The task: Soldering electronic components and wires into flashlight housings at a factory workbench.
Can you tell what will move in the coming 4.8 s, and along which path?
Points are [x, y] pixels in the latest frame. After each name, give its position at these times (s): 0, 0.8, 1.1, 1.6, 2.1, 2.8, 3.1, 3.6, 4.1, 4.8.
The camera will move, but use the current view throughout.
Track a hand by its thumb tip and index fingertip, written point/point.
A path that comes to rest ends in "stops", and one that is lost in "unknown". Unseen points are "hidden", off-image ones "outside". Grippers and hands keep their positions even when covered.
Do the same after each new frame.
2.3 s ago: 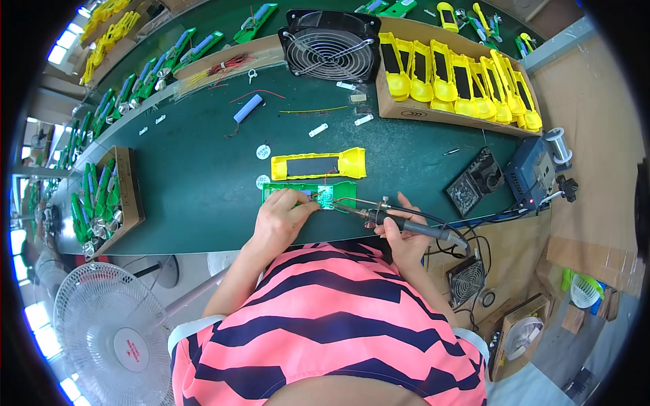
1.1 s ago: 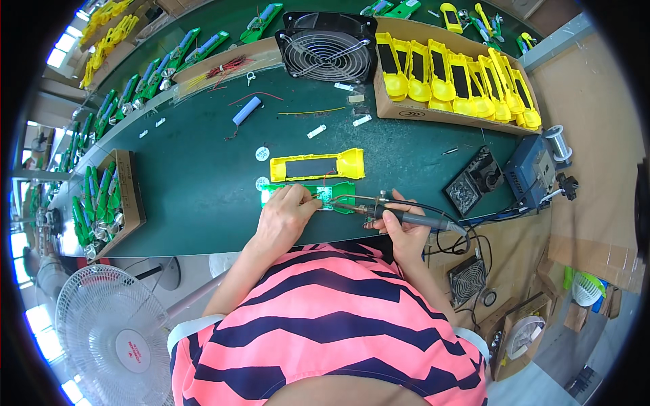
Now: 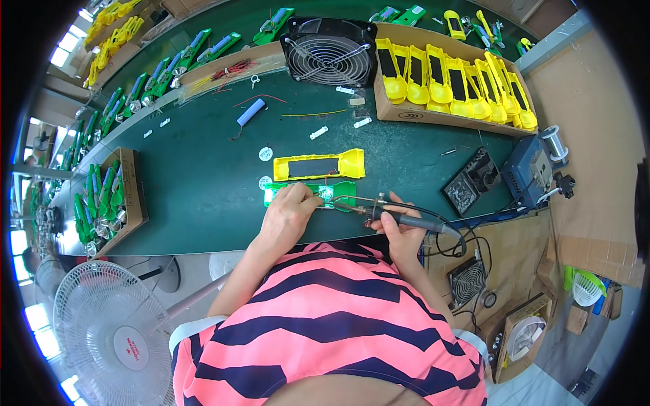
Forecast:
left hand: [309, 209]/[317, 201] [311, 206]/[316, 202] [310, 206]/[316, 201] [308, 208]/[317, 200] [310, 208]/[317, 201] [280, 193]/[273, 179] [296, 185]/[280, 163] [352, 2]/outside [399, 28]/[413, 27] [336, 212]/[334, 194]
right hand: [381, 213]/[383, 207] [376, 218]/[379, 209] [381, 216]/[384, 207] [361, 225]/[366, 219] [382, 214]/[387, 203] [426, 207]/[435, 200] [436, 189]/[442, 181] [416, 206]/[427, 194] [417, 215]/[426, 202] [465, 113]/[480, 92]

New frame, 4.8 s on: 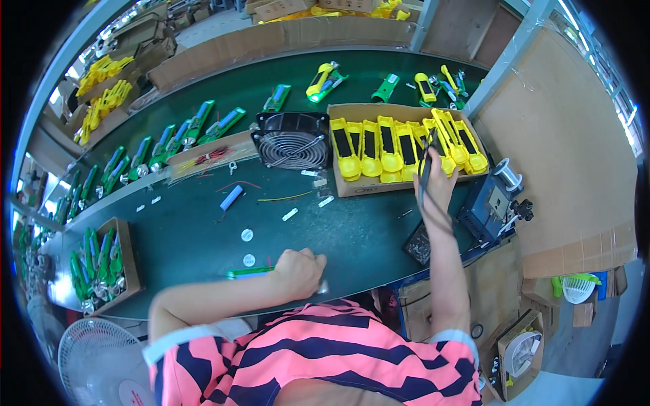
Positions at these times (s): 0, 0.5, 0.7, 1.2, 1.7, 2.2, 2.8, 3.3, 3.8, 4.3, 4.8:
left hand: [314, 281]/[310, 265] [305, 281]/[309, 276] [280, 262]/[282, 255] [280, 256]/[283, 255] [282, 257]/[284, 256] [282, 257]/[284, 257] [280, 256]/[281, 255] [281, 260]/[286, 255] [298, 282]/[301, 277] [301, 263]/[301, 261] [301, 263]/[303, 262]
right hand: [420, 175]/[431, 152] [451, 177]/[456, 162] [375, 239]/[370, 231] [340, 265]/[341, 258] [333, 261]/[335, 256] [334, 263]/[335, 256] [344, 286]/[350, 263] unknown

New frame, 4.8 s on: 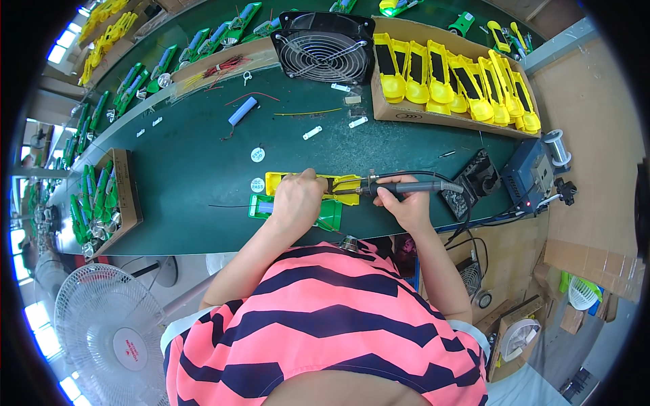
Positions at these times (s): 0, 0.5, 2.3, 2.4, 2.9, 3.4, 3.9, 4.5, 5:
left hand: [318, 191]/[320, 190] [317, 190]/[318, 190] [307, 206]/[306, 204] [308, 206]/[306, 203] [307, 204]/[305, 200] [319, 206]/[310, 192] [292, 210]/[302, 195] [306, 215]/[310, 200] [307, 214]/[310, 202]
right hand: [376, 192]/[377, 183] [378, 207]/[385, 195] [373, 219]/[378, 208] [373, 218]/[378, 206] [383, 219]/[389, 207] [395, 220]/[400, 209] [378, 218]/[383, 209] [376, 212]/[380, 203] [375, 211]/[379, 200]

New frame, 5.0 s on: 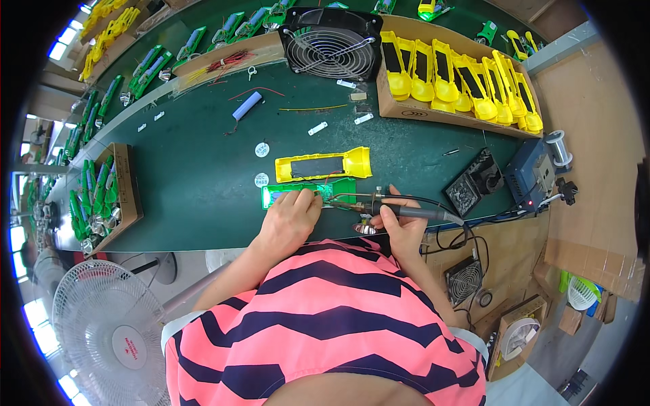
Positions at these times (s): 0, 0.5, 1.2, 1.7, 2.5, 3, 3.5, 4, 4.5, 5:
left hand: [311, 212]/[314, 200] [311, 212]/[313, 201] [284, 212]/[272, 200] outside [329, 1]/outside [227, 162]/[214, 150] [302, 221]/[301, 211] [297, 192]/[299, 183] [291, 190]/[292, 189] [291, 192]/[291, 192]
right hand: [380, 209]/[384, 198] [401, 211]/[405, 199] [433, 203]/[431, 201] [425, 202]/[422, 204] [437, 197]/[443, 191] [510, 102]/[517, 92] [482, 139]/[499, 122] [369, 208]/[365, 189] [362, 189]/[362, 183] [351, 190]/[353, 184]

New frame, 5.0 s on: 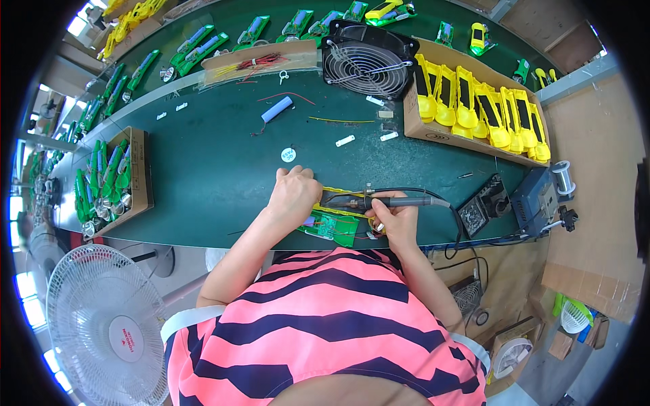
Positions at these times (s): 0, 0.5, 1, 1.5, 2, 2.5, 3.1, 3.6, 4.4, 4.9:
left hand: [312, 198]/[312, 198] [310, 197]/[310, 197] [310, 196]/[310, 197] [337, 228]/[343, 223] [334, 205]/[337, 200] [334, 201]/[336, 201] [333, 201]/[335, 201] [331, 204]/[333, 203] [338, 216]/[337, 212] [327, 213]/[326, 212]
right hand: [372, 202]/[373, 197] [394, 215]/[401, 203] [390, 226]/[399, 201] [389, 225]/[402, 199] [379, 218]/[386, 193] [395, 205]/[396, 195] [399, 212]/[401, 202] [350, 245]/[362, 203] [379, 229]/[384, 215] [394, 231]/[399, 220]

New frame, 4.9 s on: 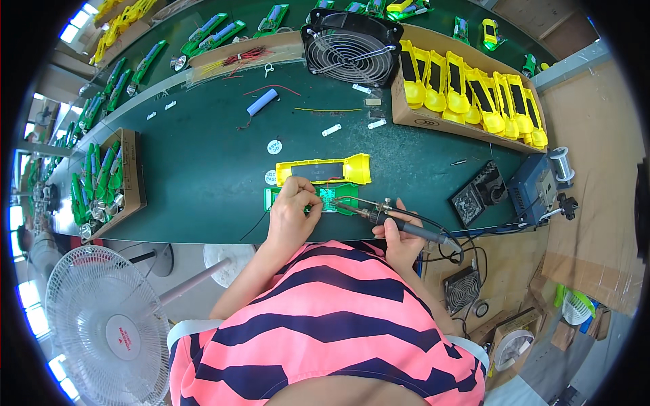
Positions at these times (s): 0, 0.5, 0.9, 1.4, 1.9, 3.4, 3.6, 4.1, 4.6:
left hand: [316, 204]/[314, 203] [316, 203]/[314, 203] [317, 203]/[314, 202] [318, 204]/[314, 190] [280, 211]/[286, 196] [314, 212]/[319, 206] [315, 212]/[320, 205] [270, 164]/[278, 152] [287, 180]/[271, 161]
right hand: [385, 221]/[390, 209] [376, 217]/[384, 204] [385, 219]/[392, 207] [388, 223]/[394, 213] [385, 219]/[389, 210] [393, 207]/[394, 198] [398, 208]/[401, 196] [421, 209]/[426, 197] [451, 201]/[456, 194]

